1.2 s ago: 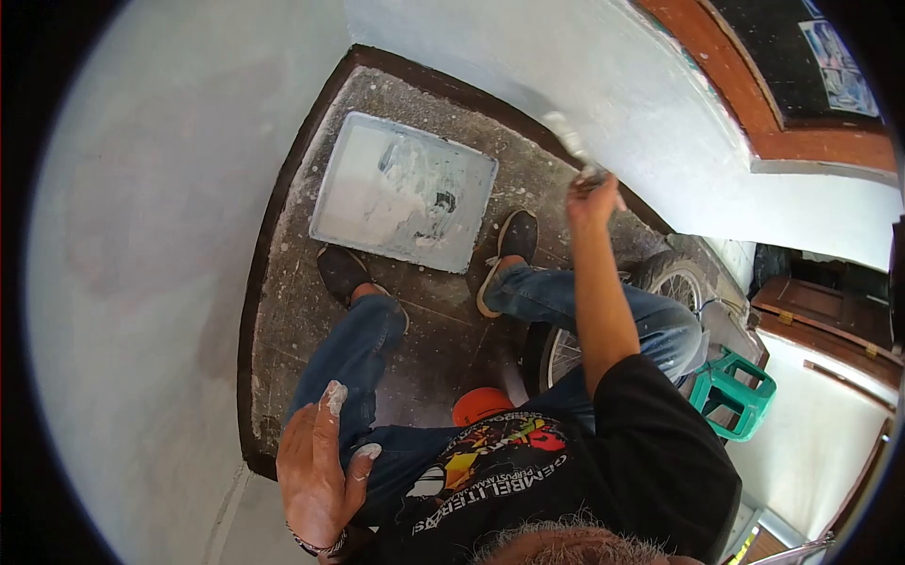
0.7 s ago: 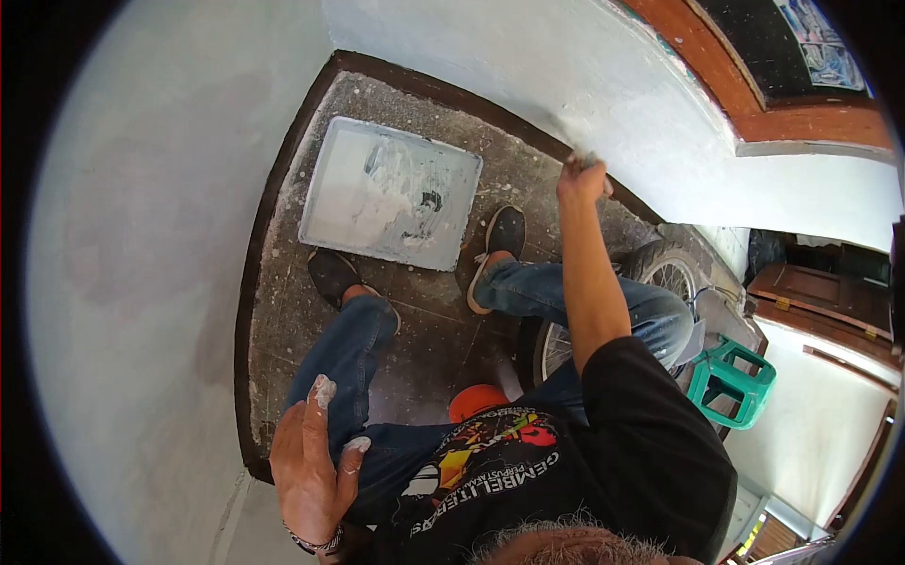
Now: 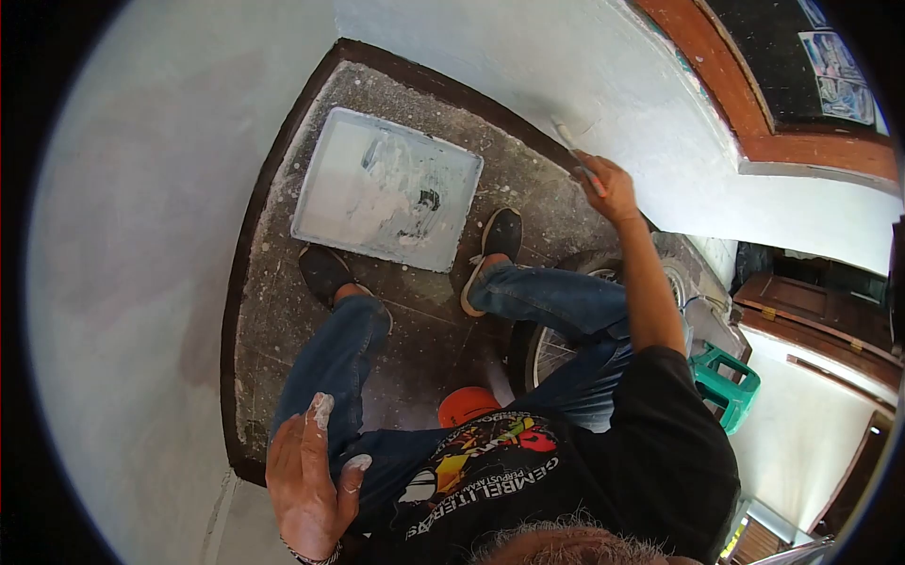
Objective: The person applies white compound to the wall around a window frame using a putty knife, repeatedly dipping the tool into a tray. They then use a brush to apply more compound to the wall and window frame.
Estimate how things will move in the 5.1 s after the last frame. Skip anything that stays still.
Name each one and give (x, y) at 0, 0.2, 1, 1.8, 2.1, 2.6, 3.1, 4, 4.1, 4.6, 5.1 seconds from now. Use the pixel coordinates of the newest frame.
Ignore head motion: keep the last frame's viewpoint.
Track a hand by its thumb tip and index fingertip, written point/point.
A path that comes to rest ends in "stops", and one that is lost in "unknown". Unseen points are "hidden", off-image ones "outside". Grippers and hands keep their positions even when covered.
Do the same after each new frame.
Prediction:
paint brush with orange-tipped handle: (578, 157) (632, 151) (633, 164) (575, 150) (630, 133) (586, 137) (596, 111) (516, 95) (540, 79) (583, 19) (573, 83)
left hand: (357, 460)/(317, 405) (356, 459)/(319, 404) (365, 460)/(323, 405) (355, 454)/(321, 399) (347, 455)/(316, 396) (343, 452)/(309, 401) (342, 456)/(306, 395) (341, 454)/(301, 396) (340, 452)/(300, 395) (345, 454)/(304, 398) (341, 455)/(305, 403)
right hand: (581, 171)/(576, 150) (638, 167)/(634, 149) (642, 173)/(634, 162) (589, 167)/(580, 149) (628, 157)/(622, 133) (587, 157)/(581, 141) (596, 129)/(594, 108) (521, 111)/(519, 92) (538, 95)/(537, 75) (576, 40)/(574, 15) (577, 103)/(574, 80)

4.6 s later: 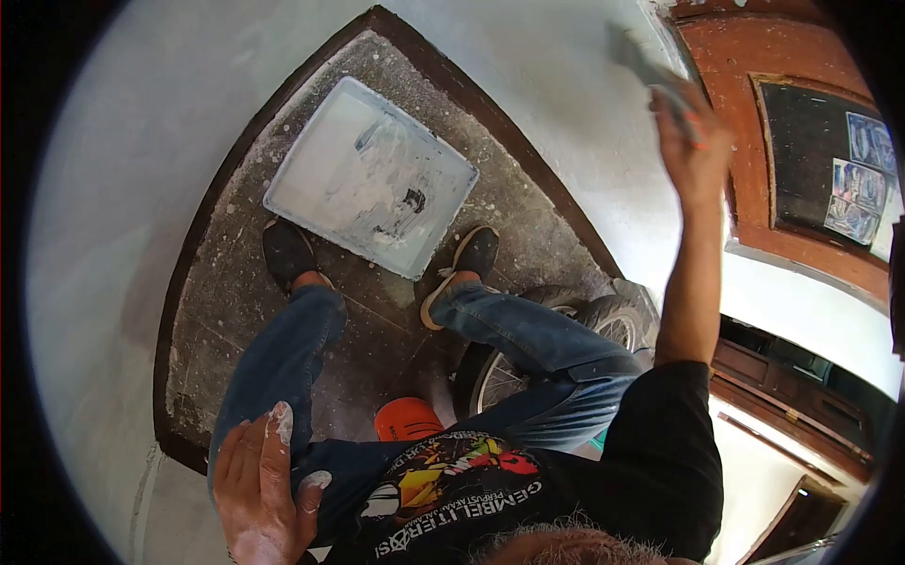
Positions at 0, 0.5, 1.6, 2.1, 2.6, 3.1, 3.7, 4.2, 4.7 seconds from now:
paint brush with orange-tipped handle: (658, 82) (611, 131) (605, 184) (553, 178) (544, 178) (562, 183) (564, 177) (539, 152) (533, 146)
left hand: (311, 481)/(273, 419) (306, 481)/(275, 426) (289, 479)/(243, 420) (292, 475)/(246, 413) (292, 472)/(252, 413) (285, 465)/(252, 406) stops
right hand: (643, 98)/(650, 75) (608, 152)/(613, 129) (595, 197)/(600, 179) (557, 194)/(558, 174) (548, 197)/(547, 175) (565, 198)/(563, 177) (564, 196)/(567, 179) (542, 166)/(542, 148) (535, 160)/(532, 141)

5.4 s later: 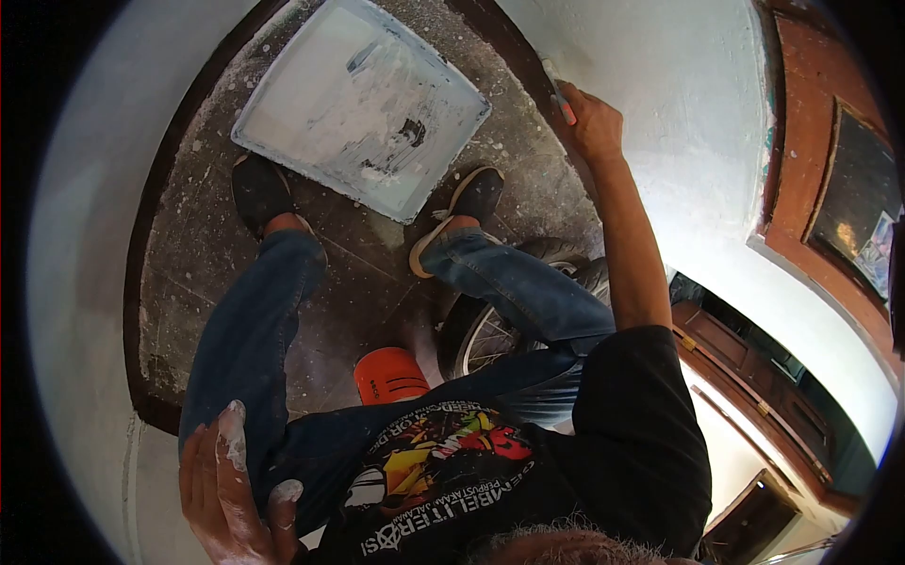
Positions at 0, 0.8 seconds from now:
paint brush with orange-tipped handle: (557, 90) (579, 129)
right hand: (559, 104)/(562, 84) (586, 148)/(591, 127)

